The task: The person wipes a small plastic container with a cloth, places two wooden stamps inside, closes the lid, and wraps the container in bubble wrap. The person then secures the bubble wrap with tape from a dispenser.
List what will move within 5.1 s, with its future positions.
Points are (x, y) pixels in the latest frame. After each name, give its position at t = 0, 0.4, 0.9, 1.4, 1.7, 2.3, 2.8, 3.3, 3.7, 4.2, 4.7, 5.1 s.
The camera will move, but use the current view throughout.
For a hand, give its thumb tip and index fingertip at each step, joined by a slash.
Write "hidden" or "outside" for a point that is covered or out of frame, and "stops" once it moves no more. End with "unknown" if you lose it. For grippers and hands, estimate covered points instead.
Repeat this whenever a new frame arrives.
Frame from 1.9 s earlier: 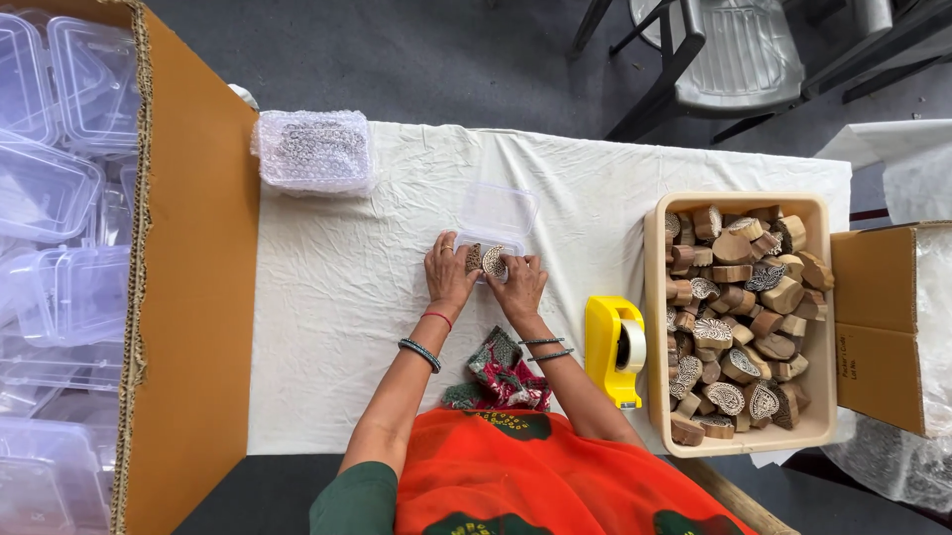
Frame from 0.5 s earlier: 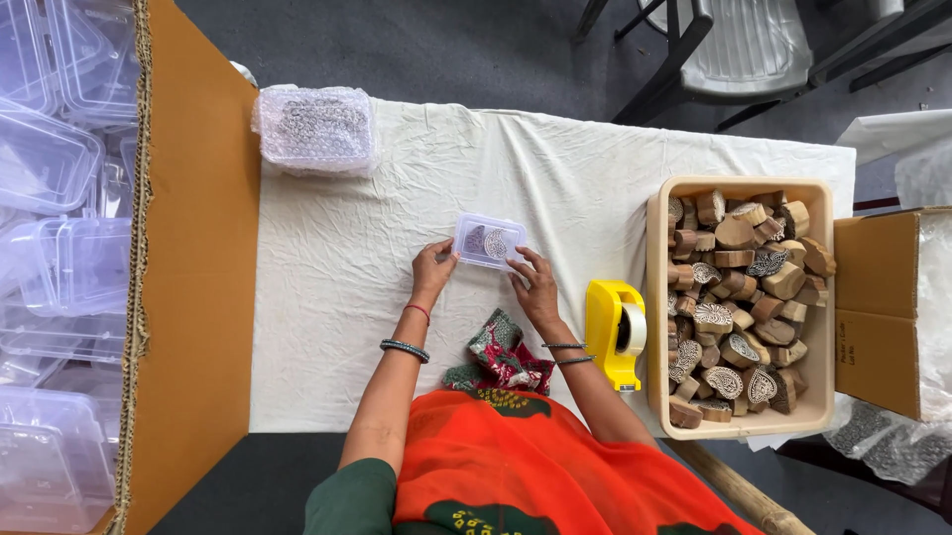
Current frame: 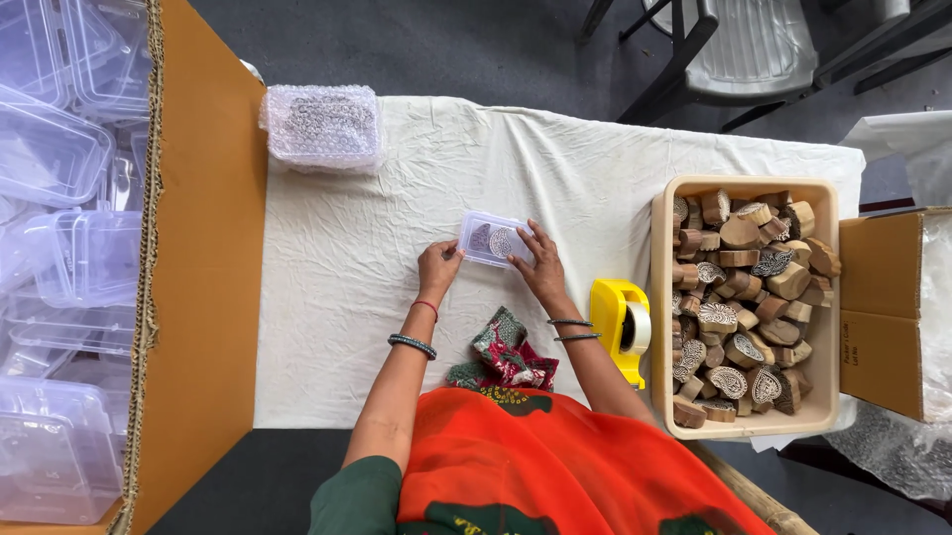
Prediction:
small clear plastic container: (494, 239) (492, 240) (496, 248) (505, 266) (510, 284) (516, 289) (517, 287) (504, 275) (502, 272) (511, 279) (517, 293) (512, 292)
dark carved wooden stamp: (480, 238) (480, 238) (487, 245) (484, 263) (490, 280) (496, 281) (499, 282) (482, 268) (481, 268) (492, 276) (496, 294) (491, 294)
white paisley wooden stamp: (501, 242) (501, 242) (507, 253) (513, 268) (522, 283) (529, 283) (529, 283) (516, 269) (514, 270) (523, 278) (528, 292) (524, 291)
left hand: (463, 250)/(457, 239) (462, 248)/(457, 242) (474, 254)/(469, 239) (473, 270)/(470, 254) (477, 283)/(469, 255) (485, 290)/(473, 258) (484, 292)/(473, 260) (472, 276)/(455, 247) (474, 282)/(456, 248) (480, 286)/(468, 256) (480, 281)/(488, 286) (477, 281)/(479, 294)
right hand: (507, 260)/(516, 228) (495, 270)/(508, 222) (504, 286)/(508, 222) (536, 298)/(542, 261) (528, 338)/(538, 293) (533, 331)/(548, 295) (537, 324)/(545, 298) (528, 321)/(558, 255) (539, 285)/(542, 254) (548, 290)/(548, 262) (557, 307)/(557, 267) (551, 304)/(553, 267)

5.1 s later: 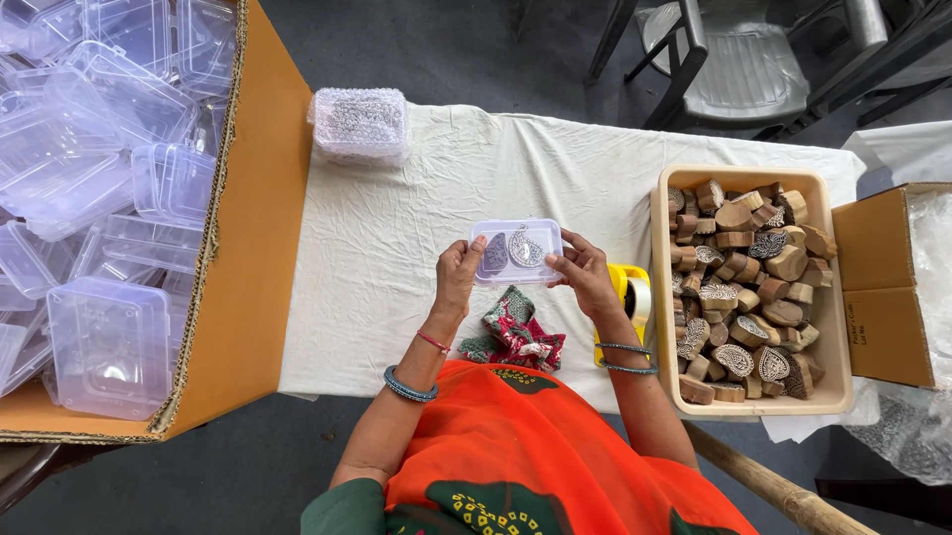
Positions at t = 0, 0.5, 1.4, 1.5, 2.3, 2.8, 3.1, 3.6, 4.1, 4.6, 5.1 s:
small clear plastic container: (515, 251) (514, 249) (522, 246) (524, 248) (533, 265) (531, 247) (526, 245) (521, 241) (515, 241) (518, 243) (522, 244)
dark carved wooden stamp: (495, 253) (496, 247) (503, 251) (505, 253) (512, 268) (512, 258) (510, 254) (502, 246) (498, 252) (501, 244) (503, 244)
white paisley wooden stamp: (525, 250) (523, 244) (531, 240) (533, 242) (540, 259) (543, 252) (536, 251) (532, 238) (534, 248) (538, 238) (543, 238)
left hand: (482, 239)/(485, 255) (466, 230)/(489, 232) (479, 270)/(507, 230) (486, 276)/(507, 230) (497, 309)/(516, 246) (499, 287)/(523, 229) (491, 254)/(509, 228) (486, 246)/(497, 221) (479, 245)/(495, 224) (468, 241)/(500, 223) (495, 246)/(501, 235)
right hand: (550, 258)/(552, 231) (551, 250)/(550, 223) (552, 260)/(558, 213) (555, 242)/(560, 214) (556, 323)/(543, 255) (573, 196)/(595, 184) (525, 261)/(502, 230) (494, 258)/(514, 243) (551, 191)/(577, 149) (542, 245)/(555, 217) (540, 243)/(560, 211)

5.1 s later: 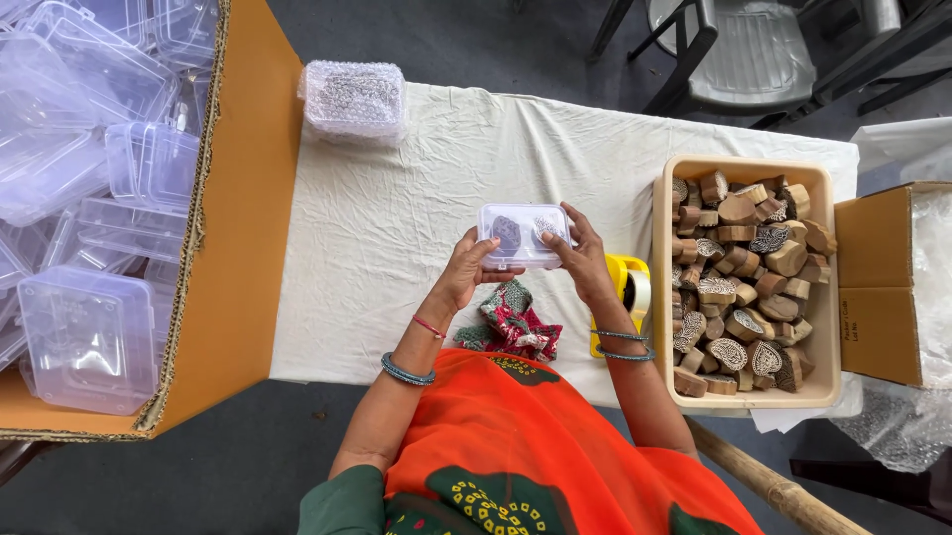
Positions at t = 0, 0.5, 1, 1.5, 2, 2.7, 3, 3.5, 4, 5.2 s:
small clear plastic container: (524, 236) (531, 230) (539, 230) (536, 230) (523, 221) (524, 215) (509, 222) (484, 242) (487, 225) (487, 225)
dark carved wooden stamp: (504, 235) (512, 228) (518, 230) (517, 230) (501, 211) (503, 211) (491, 221) (472, 240) (475, 223) (475, 223)
white paisley wooden stamp: (546, 230) (555, 223) (564, 225) (560, 224) (549, 217) (541, 207) (520, 219) (493, 239) (496, 222) (496, 222)
bubble wrap sheet: hidden hidden hidden hidden hidden hidden hidden hidden outside (855, 353)
left hand: (496, 238)/(502, 225) (501, 244)/(481, 196) (516, 270)/(504, 207) (513, 266)/(504, 216) (504, 246)/(488, 202) (498, 237)/(486, 201) (486, 242)/(462, 198) (451, 246)/(447, 239) (433, 258)/(421, 245) (757, 350)/(747, 302)
right hand: (543, 236)/(563, 202) (549, 231)/(570, 197) (559, 233)/(577, 196) (555, 232)/(574, 195) (558, 244)/(573, 192) (544, 256)/(555, 208) (538, 242)/(544, 219) (508, 251)/(517, 242) (670, 298)/(674, 296) (773, 320)/(767, 322)

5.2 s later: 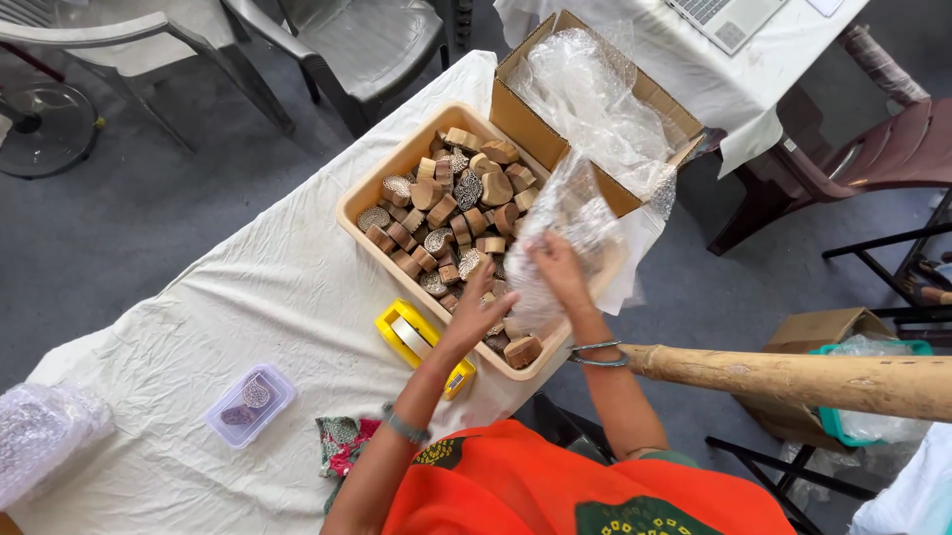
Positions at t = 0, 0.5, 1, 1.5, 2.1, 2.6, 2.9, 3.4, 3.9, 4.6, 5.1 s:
bubble wrap sheet: (565, 238) (530, 267) (540, 266) (535, 312) (406, 342) (292, 481) (277, 509) (286, 500) (269, 506) (283, 470) (262, 445)
left hand: (515, 295)/(488, 258) (495, 278)/(492, 256) (489, 287)/(499, 275) (492, 330)/(502, 306) (356, 354)/(362, 350) (290, 418)/(315, 421) (249, 460)/(289, 435) (247, 479)/(263, 472) (257, 469)/(266, 474) (223, 468)/(242, 489) (232, 449)/(230, 442)
right hand: (527, 243)/(530, 244) (568, 140)/(586, 135) (571, 131)/(580, 138) (575, 133)/(580, 139) (565, 122)/(582, 105) (295, 496)/(258, 447) (304, 503)/(273, 463) (314, 450)/(317, 425) (280, 482)/(263, 449) (286, 368)/(301, 377) (257, 349)/(265, 352)

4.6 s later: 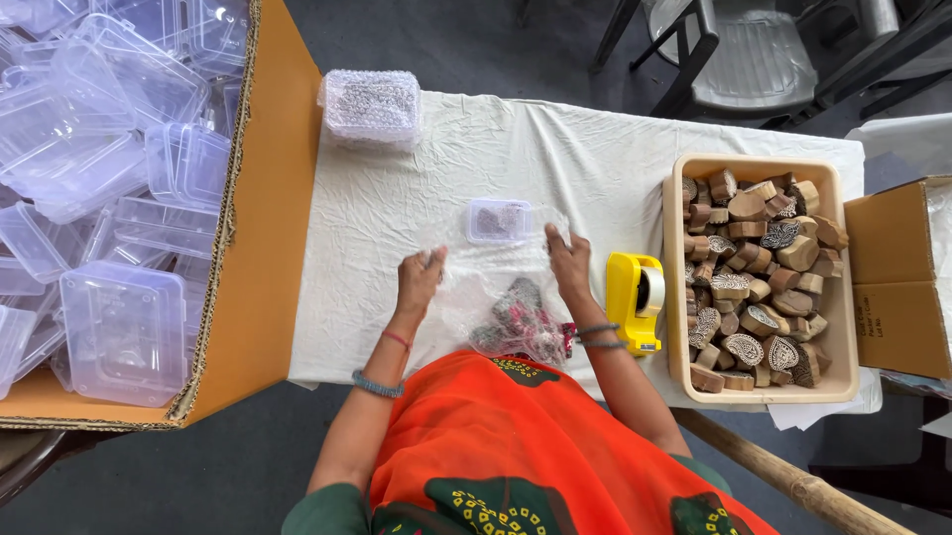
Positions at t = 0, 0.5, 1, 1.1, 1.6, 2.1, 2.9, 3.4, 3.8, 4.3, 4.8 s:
small clear plastic container: (500, 221) (500, 221) (500, 221) (500, 221) (499, 226) (584, 217) (472, 209) (466, 224) (443, 218) (451, 231) (456, 227)
dark carved wooden stamp: (488, 220) (488, 220) (488, 220) (488, 220) (533, 217) (578, 213) (469, 204) (459, 222) (434, 216) (438, 229) (438, 235)
white paisley wooden stamp: (509, 218) (509, 218) (509, 218) (509, 218) (550, 223) (592, 228) (486, 211) (477, 225) (454, 217) (460, 227) (462, 225)
bubble wrap sheet: (500, 290) (475, 261) (461, 241) (462, 240) (453, 243) (468, 240) (460, 226) (454, 256) (455, 261) (440, 250) (447, 251)
left hand: (445, 249)/(438, 274) (442, 241)/(438, 235) (420, 223)/(418, 217) (424, 223)/(419, 216) (412, 228)/(408, 225) (433, 221)/(425, 216) (438, 218)/(407, 194) (428, 297)/(415, 278) (422, 303)/(417, 282) (406, 225)/(364, 207) (444, 255)/(446, 198)
right hand: (548, 227)/(546, 243) (519, 194)/(520, 201) (500, 172)/(504, 182) (500, 171)/(504, 179) (521, 262)/(508, 208) (577, 252)/(603, 203) (477, 241)/(481, 184) (477, 253)/(468, 196) (457, 242)/(442, 190) (466, 198)/(481, 160) (476, 188)/(482, 182)

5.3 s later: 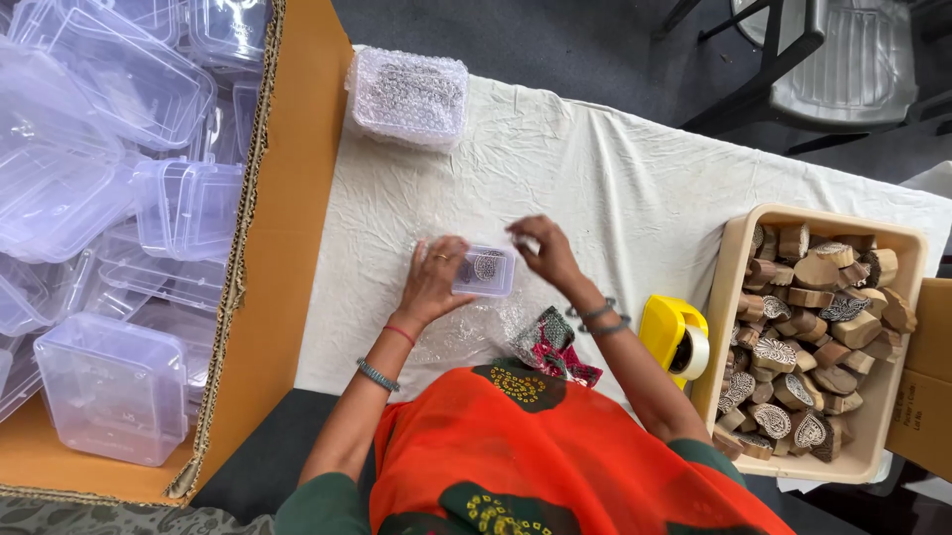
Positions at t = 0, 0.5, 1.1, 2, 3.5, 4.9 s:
bubble wrap sheet: (470, 285) (475, 301) (472, 299) (475, 296) (458, 263) (488, 273)
left hand: (467, 308)/(469, 247) (427, 289)/(438, 286) (455, 302)/(440, 288) (446, 292)/(439, 268) (471, 276)/(473, 249) (472, 279)/(461, 255)
right hand: (515, 244)/(510, 237) (517, 307)/(509, 304) (503, 306)/(503, 301) (477, 367)/(475, 348) (482, 239)/(489, 239) (518, 279)/(525, 273)

